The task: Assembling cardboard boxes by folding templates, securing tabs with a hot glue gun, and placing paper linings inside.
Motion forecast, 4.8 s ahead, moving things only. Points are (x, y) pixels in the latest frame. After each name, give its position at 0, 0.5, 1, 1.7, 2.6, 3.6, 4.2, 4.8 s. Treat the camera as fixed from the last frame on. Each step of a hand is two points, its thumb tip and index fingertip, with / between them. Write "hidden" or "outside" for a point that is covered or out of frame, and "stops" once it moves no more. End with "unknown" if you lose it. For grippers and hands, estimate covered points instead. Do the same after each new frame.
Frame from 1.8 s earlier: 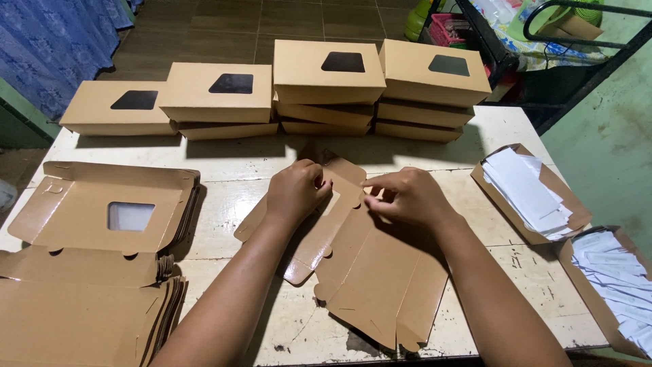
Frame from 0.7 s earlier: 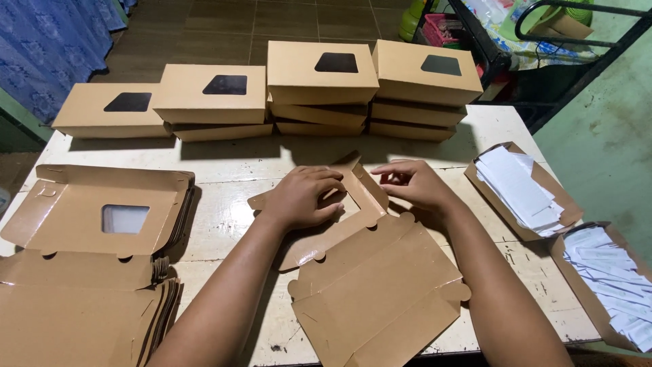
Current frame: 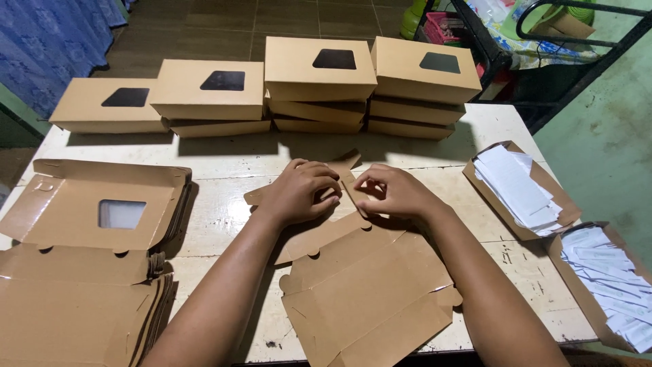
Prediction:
left hand: (336, 201)/(336, 190) (332, 203)/(336, 186) (334, 205)/(337, 197) (335, 205)/(336, 195) (306, 167)/(311, 140) (306, 178)/(316, 162) (308, 180)/(317, 182) (310, 182)/(319, 185)
right hand: (360, 209)/(355, 190) (384, 190)/(378, 159) (371, 182)/(366, 175) (367, 188)/(364, 171) (396, 176)/(382, 165) (388, 179)/(381, 162) (380, 191)/(378, 183) (372, 191)/(380, 182)

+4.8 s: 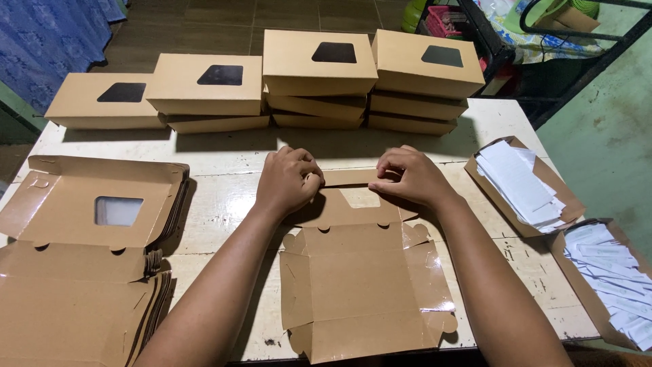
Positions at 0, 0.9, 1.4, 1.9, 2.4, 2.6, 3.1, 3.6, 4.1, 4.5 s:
brown cardboard box template with window: (357, 245) (361, 243) (361, 244) (362, 244) (358, 237) (360, 229) (362, 230) (363, 229) (362, 227) (368, 230)
left hand: (310, 178)/(319, 181) (316, 171)/(315, 140) (331, 198)/(340, 145) (336, 205)/(343, 151) (317, 181)/(326, 126) (317, 184)/(333, 143) (357, 219)/(369, 201) (349, 222)/(366, 195) (343, 189)/(359, 172) (327, 181)/(321, 167)
right hand: (372, 187)/(381, 178) (391, 165)/(397, 162) (391, 165)/(397, 162) (393, 164)/(397, 158) (357, 227)/(350, 181) (358, 223)/(358, 174) (369, 212)/(370, 174) (362, 214)/(374, 176) (360, 229)/(359, 191) (344, 225)/(355, 186)

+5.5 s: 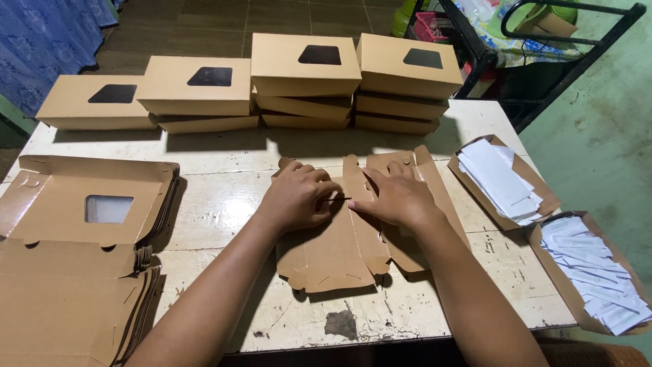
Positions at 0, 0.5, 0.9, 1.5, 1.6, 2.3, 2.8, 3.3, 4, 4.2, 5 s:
left hand: (328, 208)/(336, 190) (317, 177)/(328, 149) (308, 171)/(300, 134) (298, 175)/(305, 163) (295, 179)/(308, 164) (294, 165)/(281, 117) (290, 158)/(262, 107) (313, 182)/(332, 152) (302, 173)/(311, 177) (288, 163)/(294, 164) (308, 157)/(295, 140)
right hand: (347, 201)/(366, 171) (346, 218)/(351, 194) (339, 215)/(348, 189) (345, 209)/(356, 186) (345, 209)/(355, 186) (341, 233)/(347, 179) (331, 236)/(336, 182) (330, 236)/(335, 183) (347, 220)/(337, 182) (360, 215)/(340, 178) (360, 216)/(343, 175)

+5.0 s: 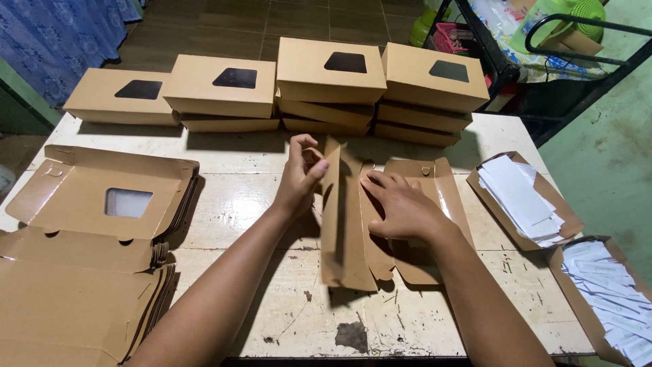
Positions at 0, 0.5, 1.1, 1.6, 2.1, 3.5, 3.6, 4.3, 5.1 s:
brown cardboard box template with window: (375, 220) (400, 216) (397, 219) (354, 260) (370, 247) (375, 224) (379, 214) (368, 211) (335, 207)
left hand: (329, 164)/(315, 146) (348, 184)/(369, 162) (349, 185)/(360, 167) (325, 163)/(322, 134) (318, 174)/(323, 168) (354, 207)/(361, 197) (382, 238)/(386, 208) (349, 181)/(356, 172) (300, 147)/(298, 129)
right hand: (376, 227)/(361, 183) (371, 228)/(362, 208) (359, 232)/(356, 227) (338, 280)/(334, 261) (352, 261)/(347, 248) (370, 241)/(384, 240) (363, 239)/(376, 236) (345, 234)/(359, 219) (344, 242)/(330, 206)

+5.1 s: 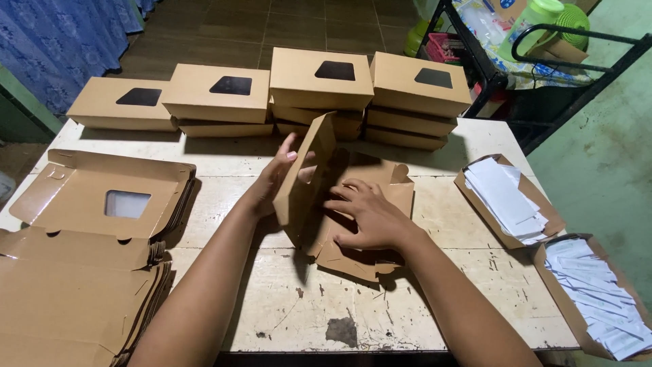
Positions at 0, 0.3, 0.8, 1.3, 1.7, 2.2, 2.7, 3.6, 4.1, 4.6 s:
brown cardboard box template with window: (328, 209) (334, 209) (379, 205) (349, 208) (332, 214) (334, 212) (335, 209) (300, 226) (298, 228) (308, 223)
left hand: (293, 151)/(292, 135) (304, 163)/(296, 135) (311, 173)/(323, 140) (315, 163)/(326, 141) (292, 152)/(278, 118) (268, 154)/(271, 125) (265, 142)/(245, 136) (346, 186)/(350, 160) (347, 181)/(353, 158) (351, 174)/(356, 168)
right hand: (336, 243)/(323, 208) (348, 242)/(336, 195) (357, 221)/(350, 183) (349, 213)/(343, 173) (340, 228)/(335, 204) (343, 226)/(339, 200) (346, 221)/(342, 198) (380, 171)/(380, 169) (373, 180)/(367, 175) (383, 165)/(384, 171)

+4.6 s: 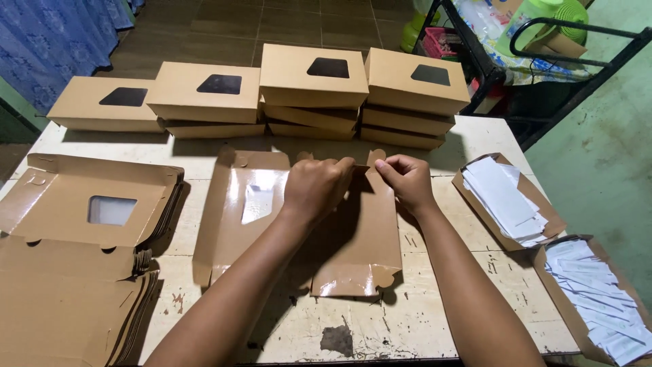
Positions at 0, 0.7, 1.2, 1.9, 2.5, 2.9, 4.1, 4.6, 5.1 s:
brown cardboard box template with window: (301, 224) (308, 223) (311, 230) (309, 231) (307, 231) (307, 232) (304, 230) (302, 221) (332, 225)
left hand: (344, 173)/(349, 166) (357, 183)/(364, 179) (365, 195)/(374, 191) (361, 194)/(375, 180) (359, 191)/(368, 178) (362, 190)/(368, 181) (355, 184)/(358, 172) (364, 187)/(360, 182) (385, 279)/(374, 249)
right hand: (377, 163)/(378, 169) (400, 164)/(378, 176) (379, 186)/(388, 196) (414, 157)/(362, 155) (387, 182)/(352, 154) (392, 185)/(345, 159) (372, 177)/(356, 165) (375, 158)/(366, 165) (387, 157)/(384, 170)

